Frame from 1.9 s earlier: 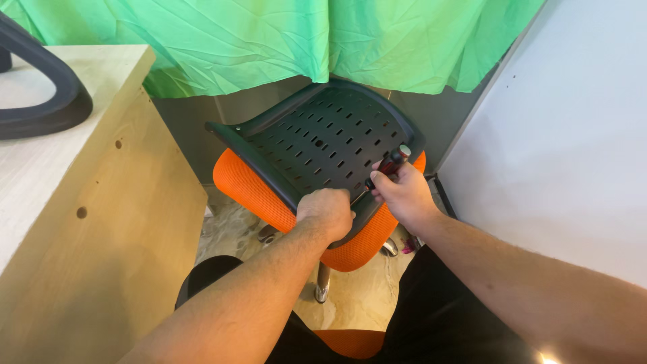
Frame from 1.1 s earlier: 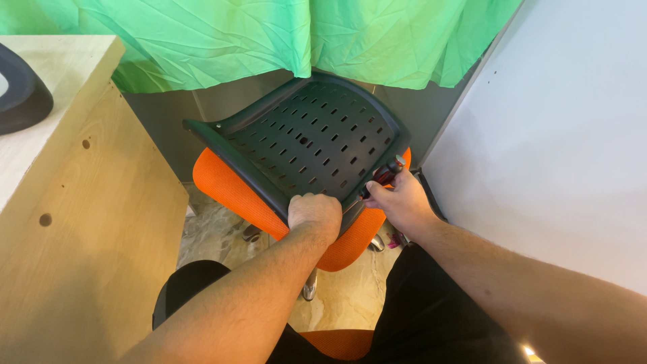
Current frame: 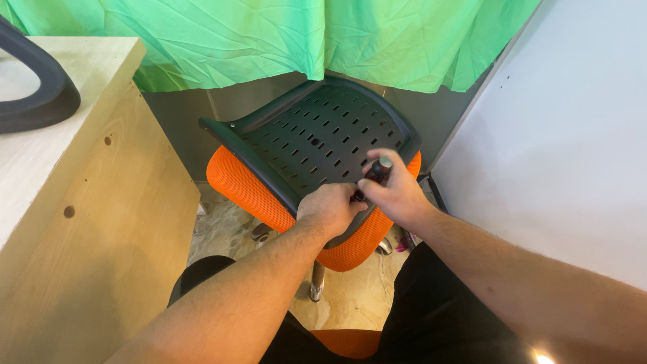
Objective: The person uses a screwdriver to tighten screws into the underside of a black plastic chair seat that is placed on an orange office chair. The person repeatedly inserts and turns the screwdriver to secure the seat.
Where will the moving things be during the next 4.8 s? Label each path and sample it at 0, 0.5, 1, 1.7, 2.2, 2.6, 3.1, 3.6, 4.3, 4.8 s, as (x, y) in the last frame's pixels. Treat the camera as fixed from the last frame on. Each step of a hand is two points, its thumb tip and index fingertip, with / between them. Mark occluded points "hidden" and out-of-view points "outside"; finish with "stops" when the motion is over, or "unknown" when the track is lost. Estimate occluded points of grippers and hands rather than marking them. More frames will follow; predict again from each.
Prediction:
red-and-black handled screwdriver: (372, 178) (366, 174) (361, 176) (357, 174) (357, 176) (354, 171) (359, 179) (356, 175) stops
left hand: (365, 207)/(357, 199) (366, 190)/(364, 173) (364, 191)/(358, 176) (357, 183)/(359, 173) (358, 189)/(352, 179) (356, 181)/(360, 174) (358, 195)/(355, 186) (356, 189)/(357, 178) (356, 195)/(349, 185) (356, 195)/(352, 180)
right hand: (362, 182)/(368, 157) (377, 163)/(367, 138) (367, 167)/(360, 149) (373, 155)/(359, 147) (360, 154)/(362, 149) (367, 157)/(356, 144) (362, 157)/(360, 160) (369, 157)/(356, 152) (357, 162)/(360, 156) (363, 162)/(354, 155)

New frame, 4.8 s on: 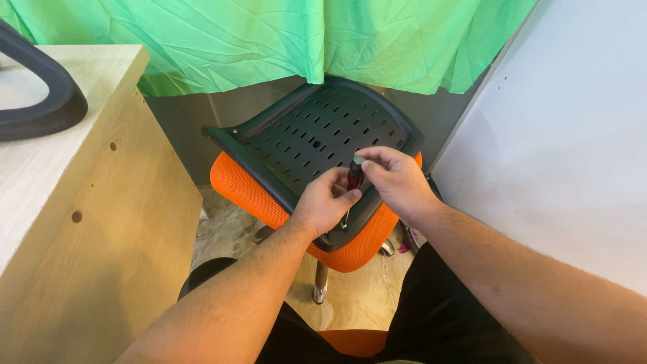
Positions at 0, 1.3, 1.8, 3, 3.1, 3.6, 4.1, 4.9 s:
left hand: (358, 195)/(354, 181) (357, 188)/(355, 177) (357, 191)/(350, 178) (360, 189)/(351, 176) (359, 180)/(360, 170) (358, 185)/(352, 170) (360, 179)/(359, 163) (353, 175)/(353, 156)
right hand: (363, 162)/(355, 156) (359, 164)/(357, 153) (357, 163)/(358, 157) (356, 162)/(358, 155) (363, 160)/(354, 147) (357, 165)/(358, 155) (358, 169)/(350, 156) (351, 175)/(356, 148)

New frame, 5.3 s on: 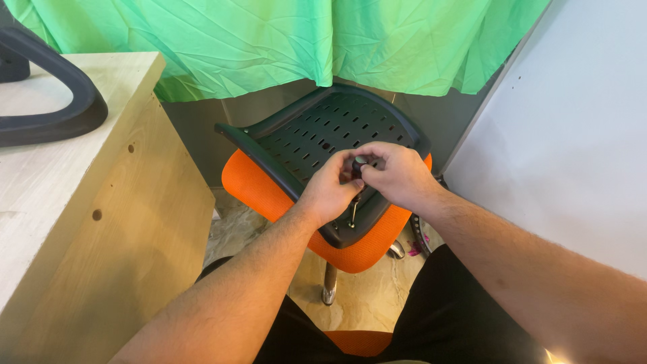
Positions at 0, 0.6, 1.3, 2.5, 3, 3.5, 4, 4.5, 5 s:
red-and-black handled screwdriver: (358, 174) (359, 176) (360, 176) (327, 172) (309, 177) (305, 172) (292, 171) (354, 182) (382, 181)
black perforated plastic chair seat: (328, 149) (328, 149) (328, 149) (328, 149) (328, 149) (328, 149) (331, 152) (336, 157) (342, 155)
orange office chair: (299, 211) (299, 211) (299, 211) (299, 211) (299, 211) (299, 211) (299, 211) (330, 229) (343, 227)
left hand: (363, 181)/(360, 154) (362, 179)/(354, 146) (364, 184)/(357, 161) (337, 180)/(328, 163) (320, 183)/(311, 170) (316, 179)/(306, 167) (305, 172)/(289, 162) (373, 191)/(353, 183) (364, 195)/(363, 176)
right hand: (362, 170)/(357, 157) (361, 171)/(355, 155) (362, 173)/(354, 157) (363, 200)/(364, 186) (359, 222)/(348, 210) (352, 213)/(350, 209) (334, 199)/(326, 194) (355, 204)/(354, 181) (377, 193)/(381, 185)

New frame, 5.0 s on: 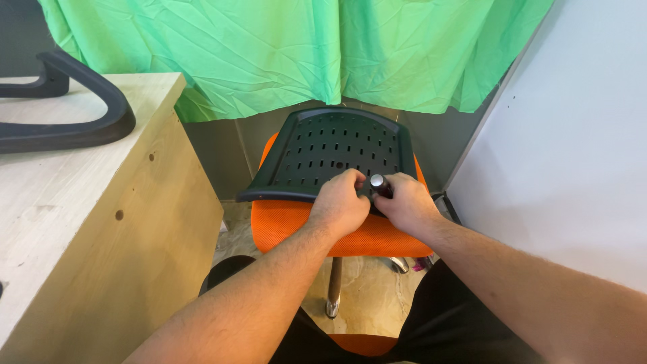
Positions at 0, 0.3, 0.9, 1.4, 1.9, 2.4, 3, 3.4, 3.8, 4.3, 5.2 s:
red-and-black handled screwdriver: (380, 186) (361, 181) (383, 178) (381, 180) (339, 190) (362, 186) (364, 209) (362, 215) (364, 183) stops
left hand: (362, 198)/(361, 181) (330, 203)/(315, 190) (364, 211)/(355, 193) (379, 206)/(369, 194) (323, 220)/(317, 223) (349, 222)/(339, 226) (350, 242)/(353, 235) (348, 244)/(352, 239) (345, 244)/(350, 238) (347, 246)/(348, 235) (349, 243)/(346, 235)
right hand: (376, 197)/(379, 190) (348, 190)/(350, 175) (385, 188)/(386, 175) (377, 187)/(376, 165) (329, 200)/(327, 181) (355, 195)/(354, 177) (372, 217)/(365, 208) (378, 219)/(368, 211) (357, 196)/(360, 189) stops

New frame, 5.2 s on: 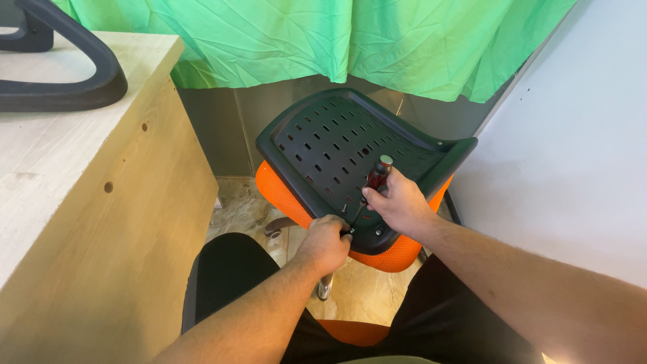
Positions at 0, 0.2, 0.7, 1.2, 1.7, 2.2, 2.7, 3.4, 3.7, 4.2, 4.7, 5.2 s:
red-and-black handled screwdriver: (376, 179) (375, 177) (370, 178) (366, 180) (360, 185) (362, 187) (364, 185) (372, 183) stops
left hand: (349, 237)/(347, 229) (349, 235)/(349, 227) (350, 234)/(350, 223) (354, 228)/(352, 224) (359, 213)/(354, 214) (352, 231)/(346, 223) (339, 230)/(323, 222) (341, 227)/(329, 221) (355, 194)/(358, 187) (371, 193)/(365, 180) (373, 193)/(368, 181) (375, 193)/(368, 185)
right hand: (364, 189)/(370, 182) (364, 191)/(369, 179) (360, 195)/(363, 182) (362, 193)/(364, 159) (358, 188)/(354, 163) (364, 182)/(356, 156) (366, 182)/(359, 154) (371, 176)/(366, 153) (378, 167)/(361, 148) (377, 164)/(365, 150) stops

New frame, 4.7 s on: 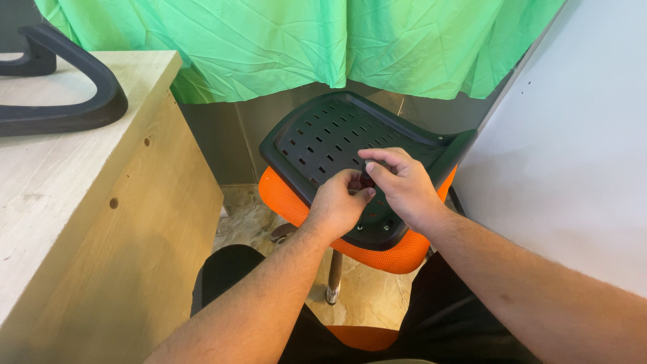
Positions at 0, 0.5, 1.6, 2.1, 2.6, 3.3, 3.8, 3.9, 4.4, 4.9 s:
left hand: (372, 191)/(367, 180) (374, 191)/(366, 183) (371, 184)/(369, 172) (369, 184)/(366, 174) (369, 185)/(364, 175) (370, 184)/(365, 171) (372, 187)/(367, 172) (370, 191)/(363, 178) (357, 230)/(356, 219) (357, 228)/(354, 223)
right hand: (372, 165)/(362, 155) (375, 161)/(359, 154) (374, 162)/(363, 152) (371, 161)/(362, 148) (366, 165)/(357, 156) (376, 162)/(364, 150) (373, 160)/(362, 150) (375, 160)/(357, 152) (365, 177)/(356, 161) (372, 170)/(358, 153)

